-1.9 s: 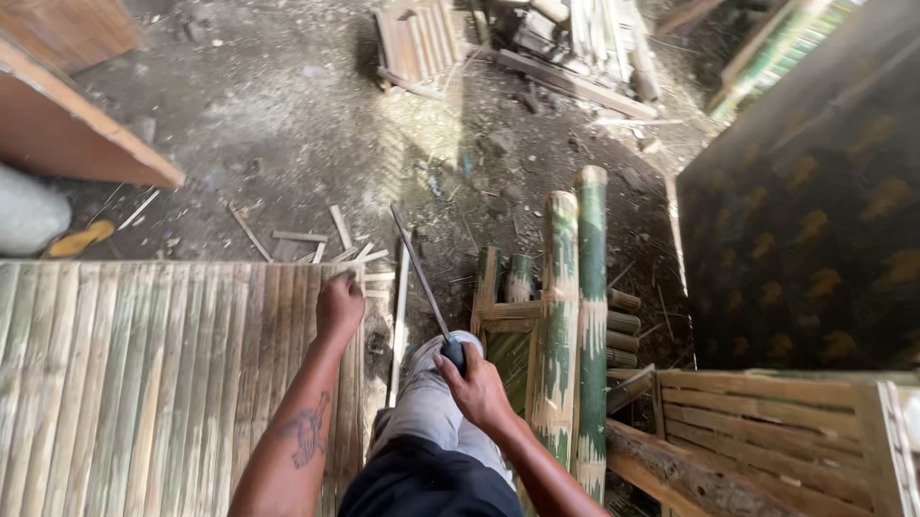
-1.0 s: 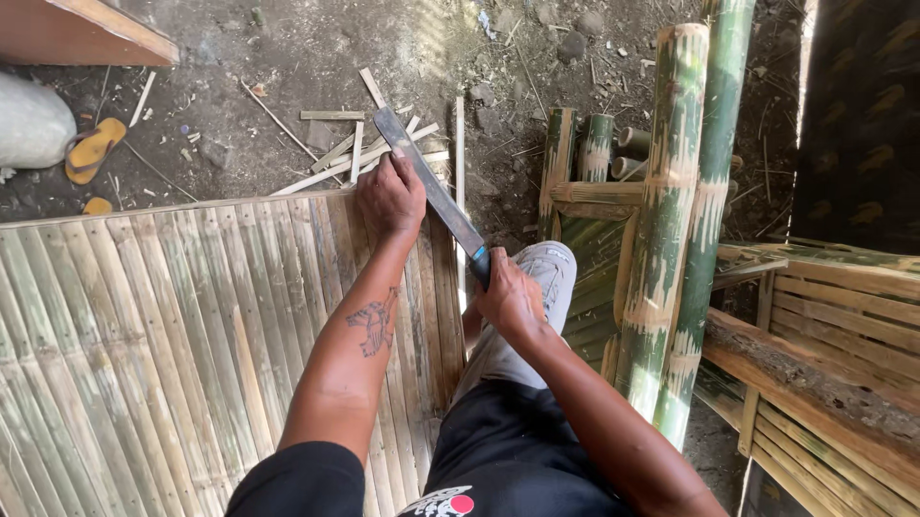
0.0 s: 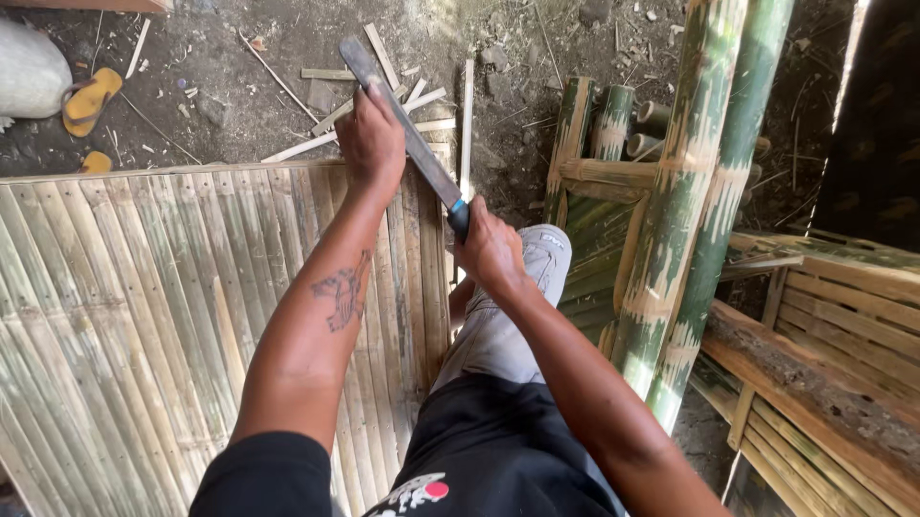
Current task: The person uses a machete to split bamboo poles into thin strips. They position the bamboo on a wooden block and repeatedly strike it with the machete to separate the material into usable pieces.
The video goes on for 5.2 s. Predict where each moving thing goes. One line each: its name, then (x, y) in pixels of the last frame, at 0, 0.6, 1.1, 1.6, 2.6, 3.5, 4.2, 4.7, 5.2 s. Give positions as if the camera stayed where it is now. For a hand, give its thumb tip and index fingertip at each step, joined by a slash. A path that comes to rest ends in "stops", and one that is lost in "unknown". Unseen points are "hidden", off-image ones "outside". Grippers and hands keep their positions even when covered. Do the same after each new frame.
machete with dark handle and blue band: (413, 144) (425, 158) (416, 169) (417, 174) (427, 180) (414, 143) (440, 179) (423, 165) (424, 152)
left hand: (381, 103)/(386, 124) (382, 102)/(397, 126) (375, 135)/(373, 144) (372, 122)/(369, 134) (393, 116)/(392, 133) (378, 78)/(385, 103) (393, 107)/(391, 129) (371, 117)/(378, 145) (377, 106)/(378, 130)
right hand: (467, 247)/(478, 227) (485, 252)/(495, 225) (483, 261)/(490, 233) (477, 259)/(485, 230) (480, 273)/(487, 243) (462, 241)/(470, 214) (499, 255)/(503, 234) (499, 247)/(498, 226) (502, 242)/(502, 221)

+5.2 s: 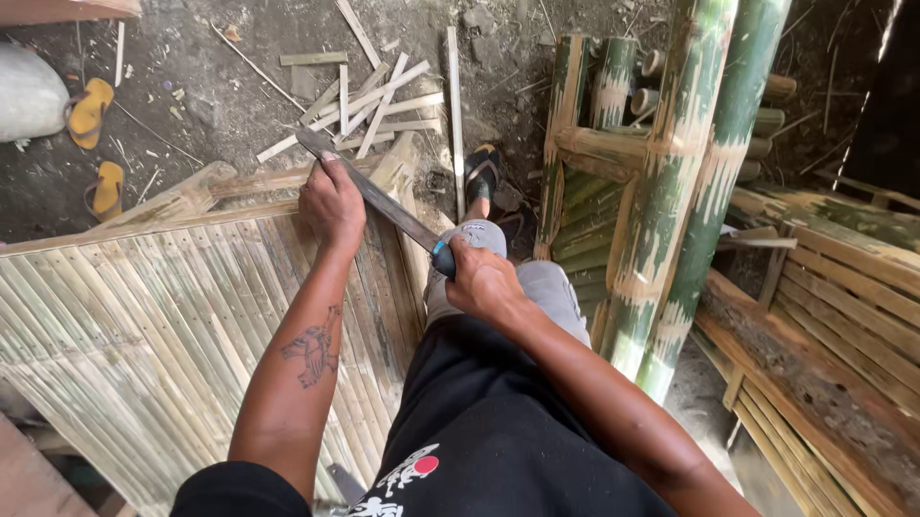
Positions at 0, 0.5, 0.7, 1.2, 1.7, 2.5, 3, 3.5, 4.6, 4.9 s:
machete with dark handle and blue band: (382, 203) (386, 218) (389, 219) (438, 205) (457, 230) (460, 204) (403, 204) (395, 206) (410, 224) (418, 226)
left hand: (332, 162)/(341, 177) (333, 161)/(343, 179) (337, 178)/(342, 194) (390, 202)/(387, 206) (393, 189)/(386, 175) (384, 137)/(378, 131) (381, 145)/(355, 156) (359, 154)/(351, 159) (377, 158)/(376, 169) (378, 166)/(377, 172)
right hand: (461, 286)/(462, 264) (456, 282)/(451, 254) (448, 293)/(449, 269) (491, 280)/(493, 259) (494, 314)/(503, 294) (464, 265)/(476, 257) (432, 249)/(427, 244) (429, 252)/(421, 249) (433, 281)/(430, 267) (445, 280)/(442, 264)

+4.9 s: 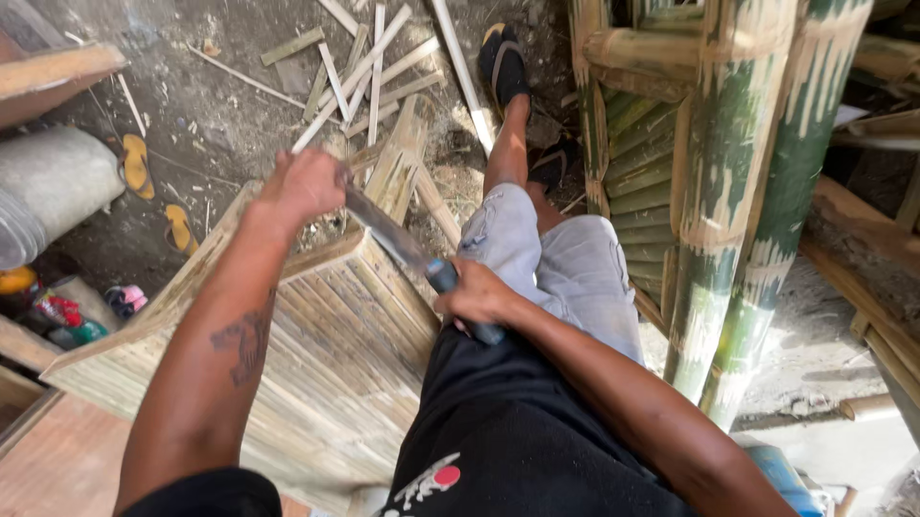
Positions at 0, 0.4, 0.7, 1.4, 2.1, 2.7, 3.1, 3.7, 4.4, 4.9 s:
machete with dark handle and blue band: (402, 247) (400, 244) (404, 252) (377, 249) (397, 251) (403, 265) (404, 262) (445, 241) (363, 178) (291, 176)
left hand: (342, 189)/(347, 192) (339, 191)/(348, 191) (331, 187)/(336, 186) (327, 164)/(333, 168) (352, 175)/(356, 176) (352, 194)/(361, 195) (360, 195)/(368, 196) (368, 218)/(352, 224) (374, 207)/(365, 202) (366, 198)/(372, 195)
right hand: (440, 309)/(438, 284) (447, 313)/(442, 295) (455, 315)/(450, 289) (391, 300)/(410, 295) (407, 293)/(422, 292) (415, 305)/(425, 307) (419, 312)/(431, 317) (447, 279)/(453, 295) (389, 219)/(422, 222) (326, 205)/(374, 196)

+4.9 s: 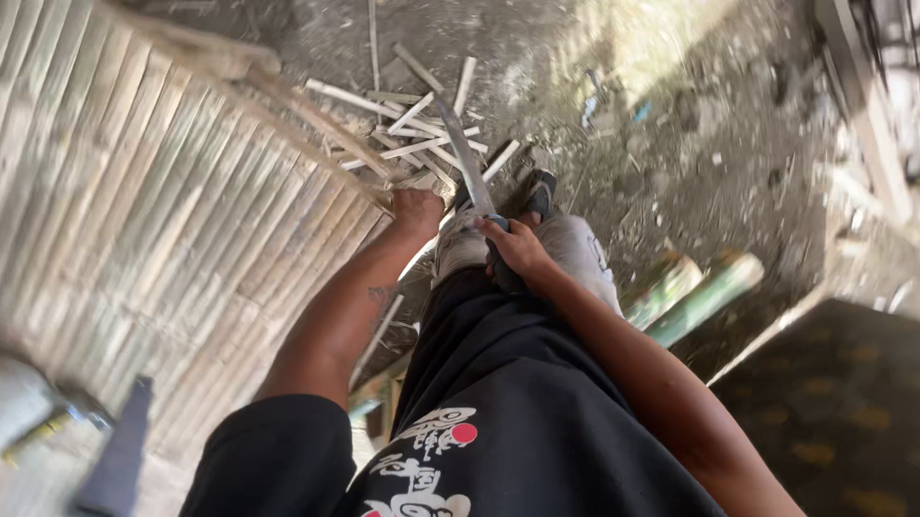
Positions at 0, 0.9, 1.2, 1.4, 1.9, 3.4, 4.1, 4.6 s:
machete with dark handle and blue band: (476, 191) (452, 163) (383, 93) outside outside outside outside outside
left hand: (421, 212)/(422, 214) (421, 235)/(427, 235) (358, 151)/(370, 167) (206, 69)/(219, 78) outside outside outside outside
right hand: (478, 221)/(485, 241) (480, 190)/(501, 191) (459, 139)/(453, 98) (374, 59)/(364, 27) outside outside outside outside

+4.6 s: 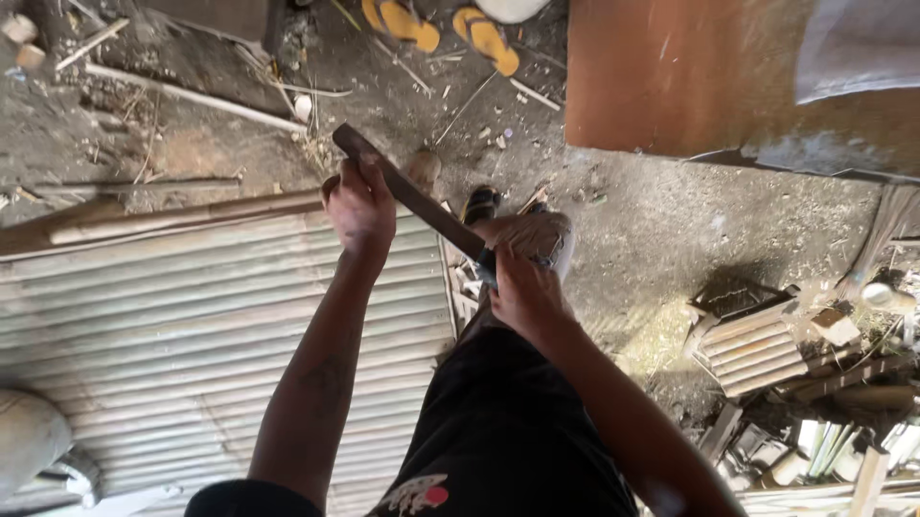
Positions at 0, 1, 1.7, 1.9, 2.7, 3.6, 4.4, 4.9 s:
machete with dark handle and blue band: (424, 205) (419, 177) (403, 178) (407, 172) (417, 190) (410, 162) (421, 176) (457, 146)
left hand: (363, 146)/(371, 164) (360, 127)/(367, 137) (344, 124)/(349, 128) (344, 116)/(358, 132) (356, 138)/(366, 149) (364, 119)/(379, 136) (369, 119)/(385, 147) (408, 142)/(407, 158)
right hand: (494, 282)/(502, 241) (483, 266)/(491, 231) (474, 257)/(481, 225) (473, 253)/(480, 219) (483, 279)/(493, 246) (484, 261)/(487, 226) (497, 258)/(496, 225) (496, 241)/(499, 212)

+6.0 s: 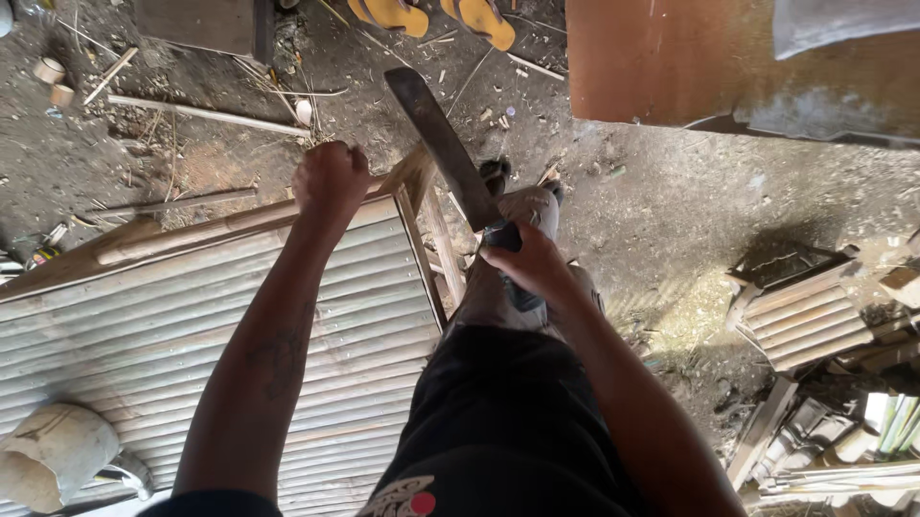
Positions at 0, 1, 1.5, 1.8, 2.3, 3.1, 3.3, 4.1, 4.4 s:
machete with dark handle and blue band: (463, 178) (404, 195) (403, 184) (408, 196) (423, 207) (439, 227) (424, 206) (418, 199) (415, 199)
left hand: (366, 146)/(355, 159) (361, 147)/(334, 157) (359, 140)/(340, 156) (360, 144)/(345, 158) (374, 158)/(360, 172) (391, 167)/(376, 179) (385, 158)/(370, 168) (378, 137)/(366, 146) (370, 143)/(361, 151)
right hand: (483, 250)/(497, 225) (438, 232)/(431, 221) (437, 235)/(434, 221) (442, 240)/(442, 229) (453, 242)/(448, 226) (465, 272)/(465, 253) (457, 267)/(458, 258) (443, 257)/(442, 234) (443, 257)/(439, 241)

